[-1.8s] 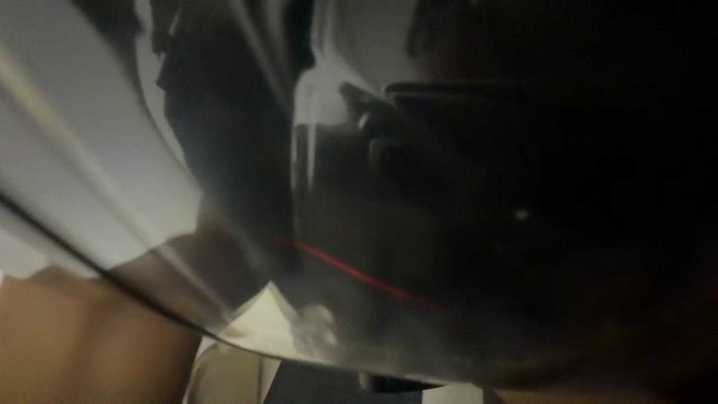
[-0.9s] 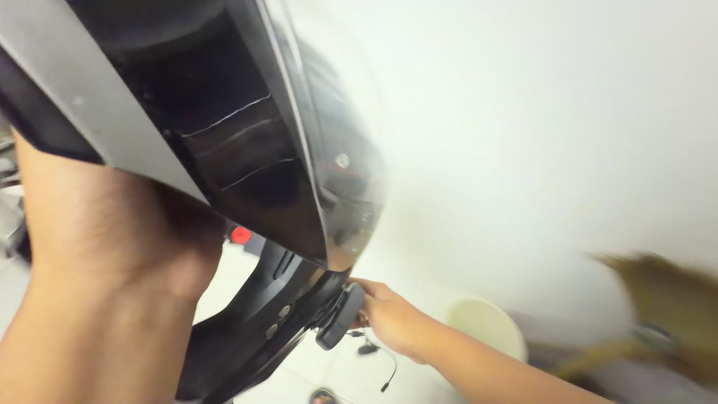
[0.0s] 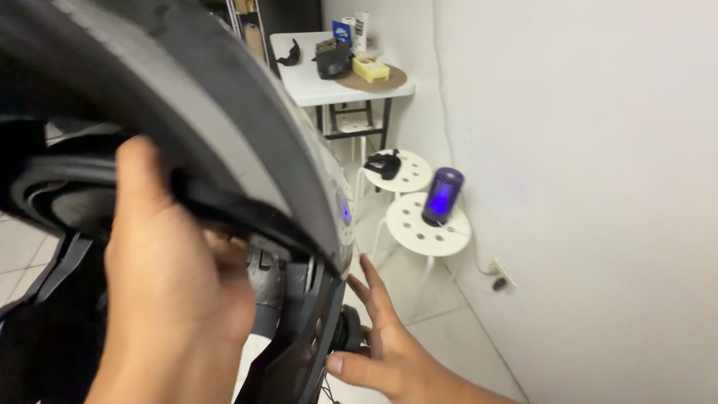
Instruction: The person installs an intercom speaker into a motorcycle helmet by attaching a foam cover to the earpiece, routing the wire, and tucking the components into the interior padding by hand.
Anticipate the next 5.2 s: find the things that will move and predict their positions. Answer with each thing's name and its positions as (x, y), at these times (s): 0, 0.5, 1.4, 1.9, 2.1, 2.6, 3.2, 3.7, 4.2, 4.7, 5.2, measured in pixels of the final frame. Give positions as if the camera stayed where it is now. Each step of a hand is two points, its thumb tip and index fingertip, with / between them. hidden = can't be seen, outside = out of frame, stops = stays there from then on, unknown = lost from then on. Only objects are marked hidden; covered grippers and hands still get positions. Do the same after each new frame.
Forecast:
black flip-up motorcycle helmet: (191, 168) (188, 356) (255, 253) (324, 208) (301, 208) (200, 251) (183, 270) (202, 250) (254, 253) (266, 255) (278, 238)
round black wired intercom speaker: hidden hidden hidden hidden (139, 365) (120, 359) (93, 349) (97, 358) (100, 366) (103, 374) outside
left hand: (135, 130)/(194, 129) (247, 318)/(259, 276) (257, 315)/(294, 273) outside outside/(67, 120) outside/(141, 168) outside/(110, 185) (12, 206)/(159, 183) (121, 221)/(222, 199) (147, 255)/(217, 203) (177, 253)/(231, 211)
right hand: (327, 365)/(356, 261) outside/(373, 331) (314, 367)/(299, 380) (318, 309)/(318, 318) (292, 300)/(291, 311) (289, 373)/(304, 365) (290, 385)/(305, 368) (256, 394)/(285, 373) (278, 383)/(315, 365) (295, 369)/(336, 346) (290, 354)/(343, 325)

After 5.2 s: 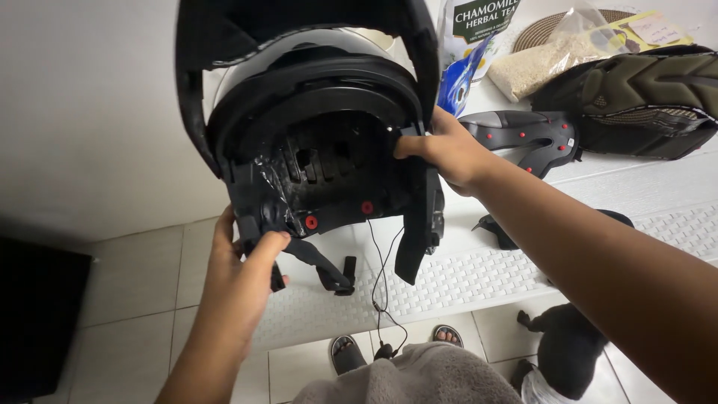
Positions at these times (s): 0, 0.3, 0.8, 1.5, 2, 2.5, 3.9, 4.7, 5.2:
black flip-up motorcycle helmet: (320, 129) (308, 129) (294, 136) (315, 121) (353, 130) (352, 130) (351, 147) (357, 142) (361, 144)
round black wired intercom speaker: (385, 351) (393, 350) (405, 347) (397, 348) hidden hidden (447, 354) (448, 338) (456, 346)
left hand: (283, 228)/(243, 207) (252, 201)/(231, 207) (263, 218)/(247, 224) (266, 171)/(230, 124) (299, 162)/(226, 84) (305, 159)/(237, 100) (312, 164)/(243, 107) stops
right hand: (399, 151)/(391, 120) (392, 150)/(388, 111) (381, 157)/(382, 109) (393, 146)/(382, 117) (428, 148)/(423, 135) (494, 126)/(482, 116) (454, 345)/(463, 340) (479, 320)/(488, 291) outside

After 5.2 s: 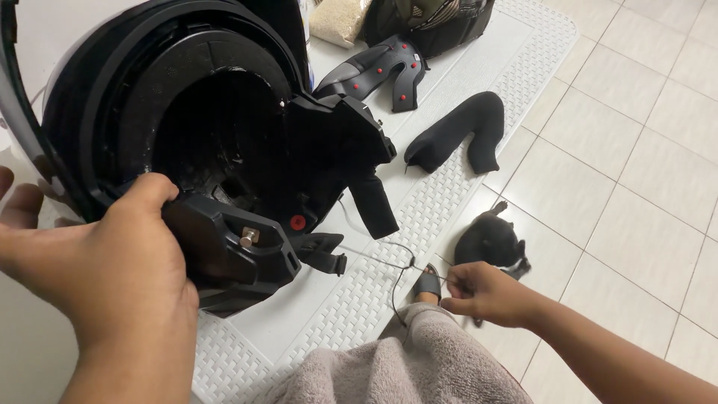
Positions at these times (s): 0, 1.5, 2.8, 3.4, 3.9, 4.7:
black flip-up motorcycle helmet: (202, 140) (183, 147) (90, 120) stops
round black wired intercom speaker: (408, 269) (350, 170) (240, 142) (250, 173) (247, 179) (258, 186)
left hand: (165, 193)/(12, 176) (177, 188)/(21, 187) (115, 188)/(59, 147) (216, 181)/(195, 164) (213, 212)/(203, 199) (236, 204)/(217, 203)
right hand: (446, 308)/(457, 302) (354, 185)/(338, 144) (272, 156)/(251, 116) (279, 181)/(251, 125) (266, 199)/(236, 130) (253, 199)/(224, 150)

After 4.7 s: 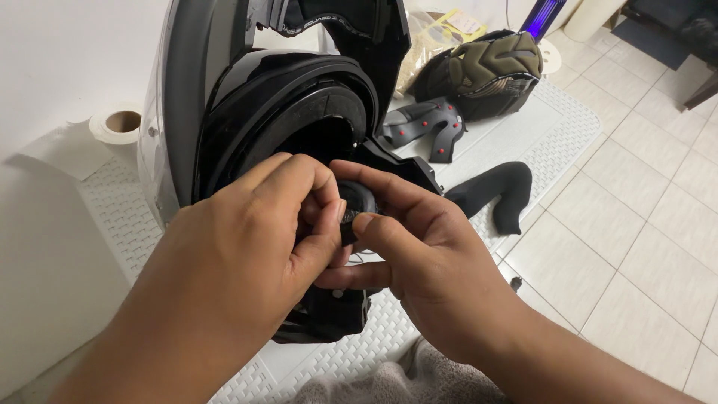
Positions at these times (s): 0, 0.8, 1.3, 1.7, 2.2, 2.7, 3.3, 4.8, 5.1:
round black wired intercom speaker: (355, 206) (345, 198) (351, 195) (361, 197) (363, 215) (389, 257) (371, 222) (360, 225) (345, 225)
left hand: (334, 217)/(313, 213) (337, 217)/(331, 175) (338, 216)/(331, 205) (328, 216)/(326, 209) (350, 226)/(336, 212) (329, 204)/(315, 174) (349, 221)/(336, 207) (378, 255)/(350, 212) (368, 247)/(346, 205)
right hand: (358, 216)/(327, 170) (369, 218)/(344, 159) (368, 208)/(340, 160) (375, 208)/(348, 162) (381, 215)/(352, 189) (401, 234)/(386, 233) (398, 225)/(371, 189) (388, 221)/(358, 206) (390, 217)/(348, 217)

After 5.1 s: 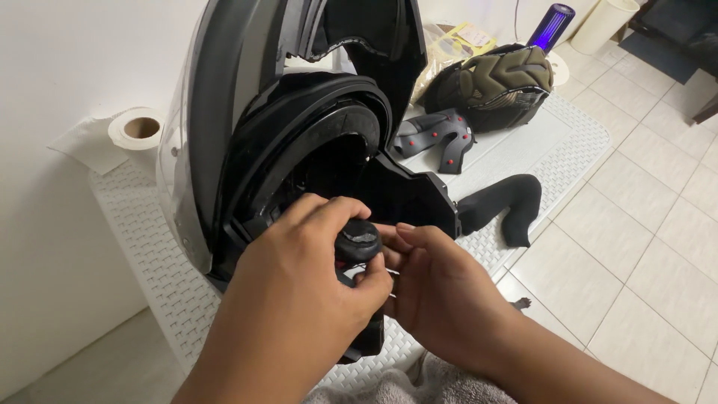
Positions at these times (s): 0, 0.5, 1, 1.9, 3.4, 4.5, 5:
round black wired intercom speaker: (358, 240) (351, 235) (354, 230) (351, 238) (372, 247) (377, 206) (375, 212)
left hand: (381, 263)/(359, 220) (371, 252)/(346, 213) (376, 253)/(343, 172) (378, 266)/(339, 163) (365, 263)/(366, 217) (362, 214)/(348, 205) (359, 220)/(354, 218)
right hand: (402, 232)/(359, 230) (362, 214)/(345, 215) (397, 217)/(380, 205) (377, 256)/(373, 233) (389, 222)/(384, 232) (382, 220)/(369, 181) (380, 218)/(362, 182)

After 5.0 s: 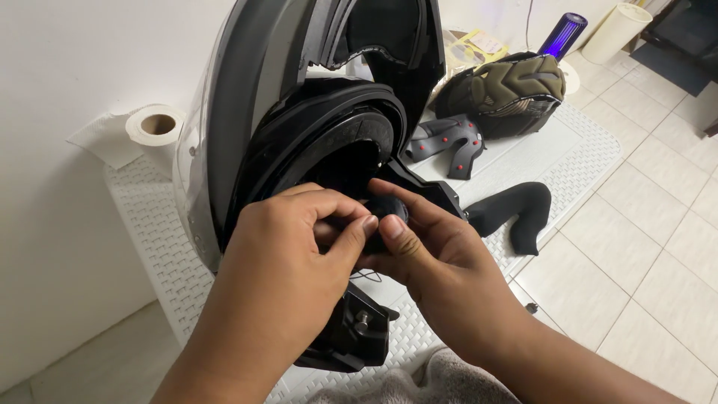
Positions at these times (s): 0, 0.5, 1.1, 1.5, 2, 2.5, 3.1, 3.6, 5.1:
round black wired intercom speaker: (386, 215) (381, 221) (393, 228) (405, 227) (412, 243) (410, 238) (405, 225) (408, 220) (397, 213)
left hand: (371, 223)/(365, 221) (367, 225)/(354, 229) (380, 229)/(362, 226) (398, 239)/(373, 227) (402, 248)/(379, 238) (400, 244)/(372, 248) (398, 231)/(381, 224) (388, 200)/(376, 233) (396, 228)/(381, 218)
right hand: (391, 221)/(372, 186) (376, 233)/(356, 198) (394, 242)/(367, 200) (411, 255)/(388, 190) (412, 274)/(392, 187) (409, 275)/(382, 195) (408, 256)/(374, 191) (421, 241)/(381, 172) (409, 216)/(381, 189)

